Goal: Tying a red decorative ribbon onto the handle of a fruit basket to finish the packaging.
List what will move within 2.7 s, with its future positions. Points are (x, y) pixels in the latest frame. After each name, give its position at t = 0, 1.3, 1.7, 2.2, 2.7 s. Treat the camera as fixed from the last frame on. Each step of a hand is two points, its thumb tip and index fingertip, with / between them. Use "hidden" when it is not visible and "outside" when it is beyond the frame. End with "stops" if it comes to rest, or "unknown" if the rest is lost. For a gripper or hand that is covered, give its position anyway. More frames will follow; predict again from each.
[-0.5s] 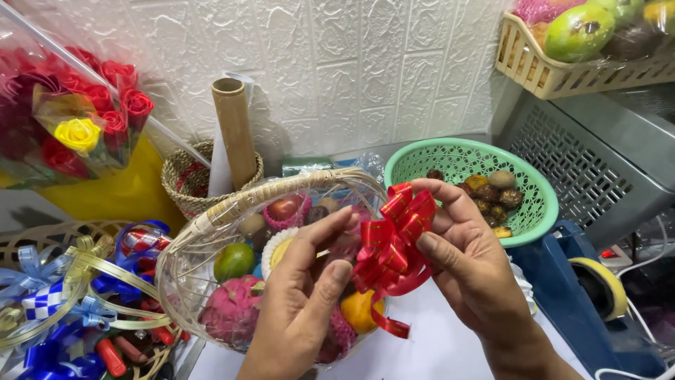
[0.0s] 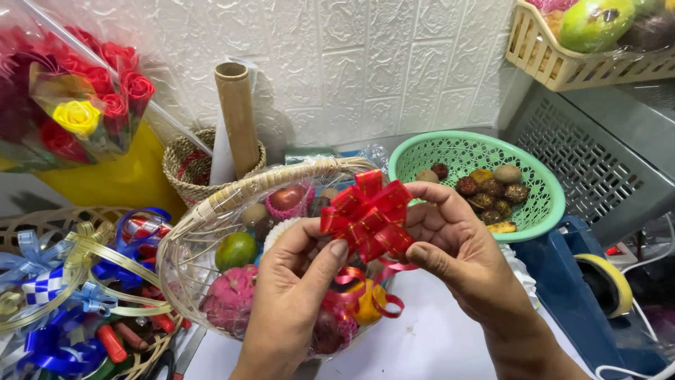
red ribbon bow: (367, 216) (386, 236) (402, 232) (424, 230) (401, 275)
left hand: (342, 244)/(346, 233) (360, 258)/(369, 241) (359, 263)/(363, 224) (351, 266)/(353, 222) (379, 302)/(386, 278)
right hand: (410, 248)/(400, 193) (424, 264)/(409, 189) (422, 249)/(419, 221) (446, 252)/(448, 220) (416, 295)/(407, 261)

